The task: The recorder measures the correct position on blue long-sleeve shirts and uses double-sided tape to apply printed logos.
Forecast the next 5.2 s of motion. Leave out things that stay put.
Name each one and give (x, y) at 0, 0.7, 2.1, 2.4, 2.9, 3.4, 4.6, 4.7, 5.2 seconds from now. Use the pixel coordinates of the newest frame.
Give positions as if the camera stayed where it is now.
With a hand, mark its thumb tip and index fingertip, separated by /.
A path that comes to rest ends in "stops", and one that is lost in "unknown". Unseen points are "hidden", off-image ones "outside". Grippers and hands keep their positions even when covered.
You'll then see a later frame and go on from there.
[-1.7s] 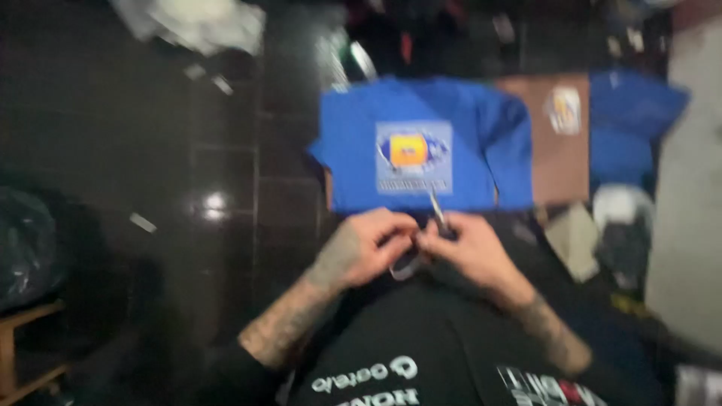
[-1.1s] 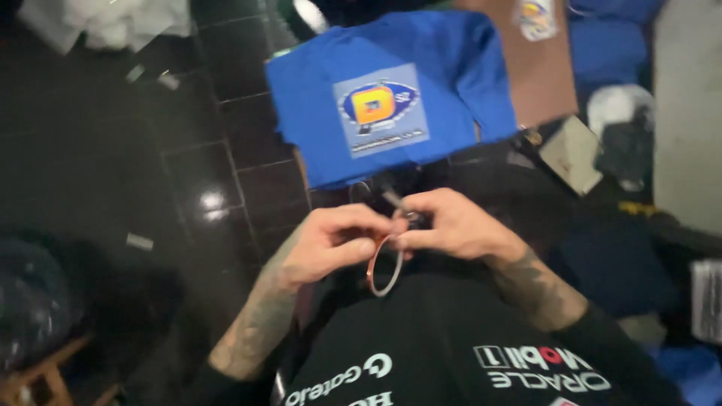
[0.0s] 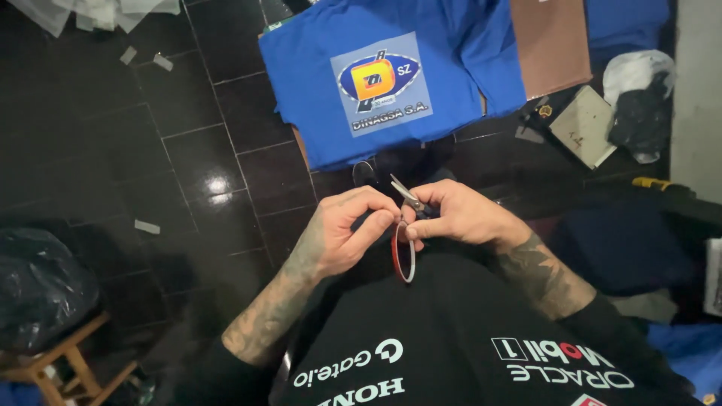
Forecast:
small scissors: (411, 198) (401, 202) (445, 225) (414, 230) (420, 207) (414, 206) (434, 234) (424, 235) (424, 219)
thin roll of orange tape: (403, 251) (393, 251) (380, 274) (377, 277) (383, 261) (370, 259) (393, 268) (396, 266) (381, 216)
small strip of orange tape: hidden hidden hidden (403, 208) (373, 188) hidden (399, 184) (400, 183) (361, 164)
left hand: (389, 215)/(400, 219) (389, 217)/(394, 219) (399, 211)/(405, 216) (403, 215)/(412, 216) (387, 236)/(379, 195) (376, 233)/(377, 203) (385, 223)/(398, 204) (386, 223)/(399, 202) (368, 193)/(366, 177)
right hand: (403, 239)/(410, 234) (401, 237)/(405, 232) (499, 239)/(459, 212) (470, 240)/(429, 212) (403, 231)/(392, 223) (395, 229)/(392, 225) (487, 238)/(444, 210) (474, 237)/(433, 211) (407, 249)/(401, 245)

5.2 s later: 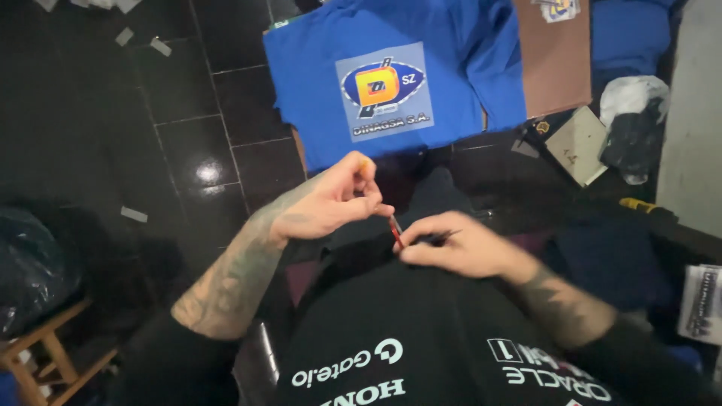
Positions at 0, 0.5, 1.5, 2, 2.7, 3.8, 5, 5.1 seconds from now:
small scissors: (438, 237) (543, 134) (521, 86) (496, 61) stops
thin roll of orange tape: (396, 232) (550, 117) (529, 73) (496, 48) stops
small strip of orange tape: (368, 169) (354, 164) (353, 117) (366, 122) (368, 123) (371, 125) (366, 123) (366, 121)
small strip of orange tape: (380, 211) (380, 172) (379, 113) (397, 127) (409, 138) (410, 133) (405, 131) (404, 128)
left hand: (373, 199)/(371, 182) (379, 178)/(364, 166) (380, 124)/(363, 111) (396, 128)/(376, 119) (399, 134)/(380, 122) (402, 137)/(384, 126) (394, 131)/(378, 124) (396, 132)/(377, 122)
right hand: (408, 259)/(402, 254) (535, 133)/(538, 127) (543, 101)/(548, 87) (404, 156)/(403, 126) (419, 138)/(417, 137) (419, 123)/(419, 124) stops

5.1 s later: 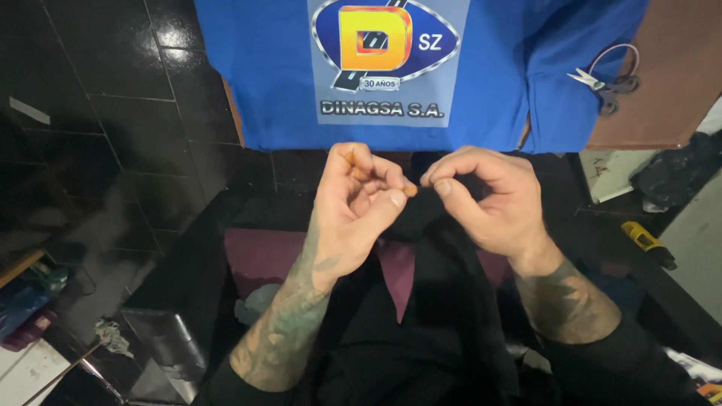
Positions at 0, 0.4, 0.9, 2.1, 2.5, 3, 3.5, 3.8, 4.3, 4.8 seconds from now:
small strip of orange tape: (353, 162) (347, 158) (340, 151) hidden (347, 140) (353, 135) (360, 124) (408, 55) (398, 35) (388, 16)
small strip of orange tape: (412, 187) (412, 190) (414, 184) (401, 116) (404, 112) (403, 114) (406, 100) (446, 6) outside outside
left hand: (398, 194)/(372, 168) (390, 182)/(369, 163) (384, 167)/(361, 155) (398, 156)/(379, 155) (388, 148)/(371, 139) (405, 157)/(374, 132) (405, 143)/(378, 121) (418, 74)/(411, 52) (421, 30)/outside (421, 5)/outside
right hand: (432, 182)/(436, 186) (431, 190)/(432, 190) (432, 202)/(426, 195) (409, 158)/(405, 151) (415, 153)/(405, 145) (406, 162)/(407, 146) (410, 155)/(413, 137) (463, 31)/(467, 28) outside (430, 2)/outside

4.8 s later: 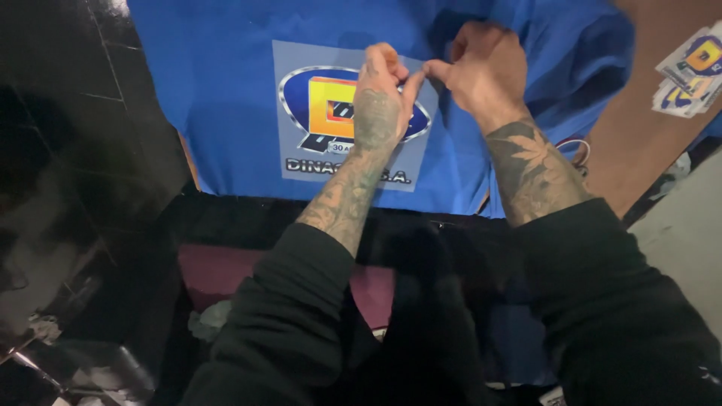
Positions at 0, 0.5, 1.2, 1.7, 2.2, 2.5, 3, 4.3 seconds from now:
small strip of orange tape: (390, 76) (382, 59) (384, 48) (387, 40) (385, 122) (369, 141) (330, 184) (359, 182)
small strip of orange tape: (424, 70) (422, 76) (422, 66) (452, 74) stops
left hand: (424, 72)/(398, 57) (415, 81)/(390, 58) (413, 73)/(387, 49) (413, 77)/(391, 40) (389, 137)/(392, 116) (355, 157)/(355, 144) (309, 217)/(311, 211) (368, 191)/(365, 189)
right hand: (431, 66)/(458, 66) (432, 66)/(462, 65) (438, 63)/(434, 61) (437, 87)/(436, 74) (379, 139)/(395, 117) (369, 158)/(372, 152) (319, 201)/(322, 201) (370, 197)/(361, 201)

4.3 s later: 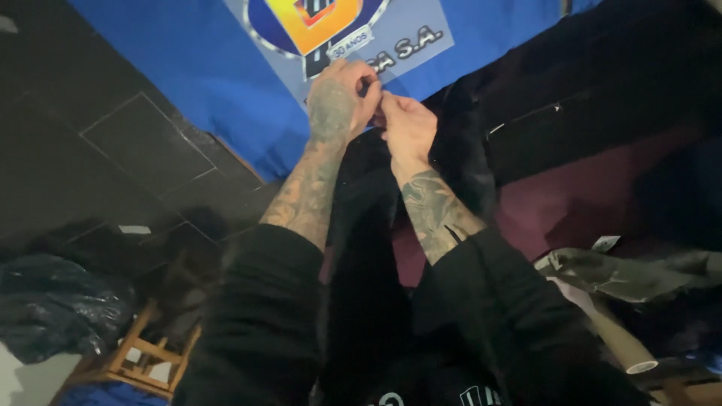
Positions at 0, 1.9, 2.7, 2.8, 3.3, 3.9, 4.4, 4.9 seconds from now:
yellow and black tape measure: hidden outside (456, 128) (396, 163) (336, 159) outside outside outside
small strip of orange tape: (380, 94) hidden hidden (407, 81) stops
left hand: (376, 87)/(370, 87) (521, 156)/(507, 152) (459, 128)/(419, 95) (426, 154)/(398, 133) (380, 148)/(373, 147) (243, 79)/(246, 82) (237, 73)/(244, 81) (240, 71)/(245, 77)
right hand: (387, 95)/(382, 105) outside (478, 143)/(483, 108) (438, 157)/(431, 136) (418, 143)/(369, 126) outside outside outside

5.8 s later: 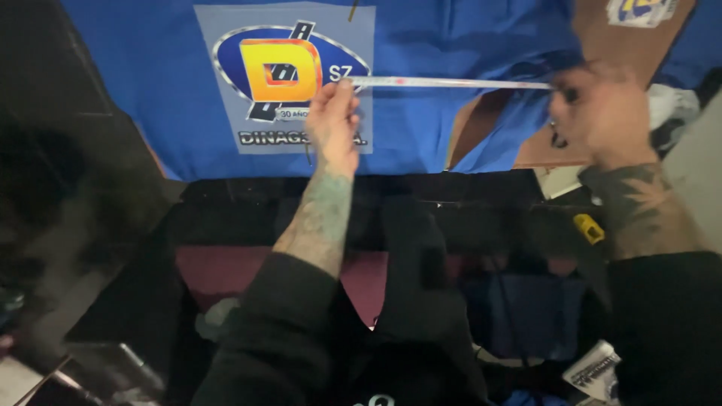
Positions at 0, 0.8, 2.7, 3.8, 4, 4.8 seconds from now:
yellow and black tape measure: (569, 91) (602, 96) (604, 55) stops
left hand: (345, 86)/(338, 86) (389, 86)/(379, 92) (318, 4)/outside (310, 17)/outside (312, 15)/outside (324, 43)/outside
right hand: (561, 97)/(562, 84) (594, 102)/(601, 85) outside outside outside (388, 134)/(386, 126)

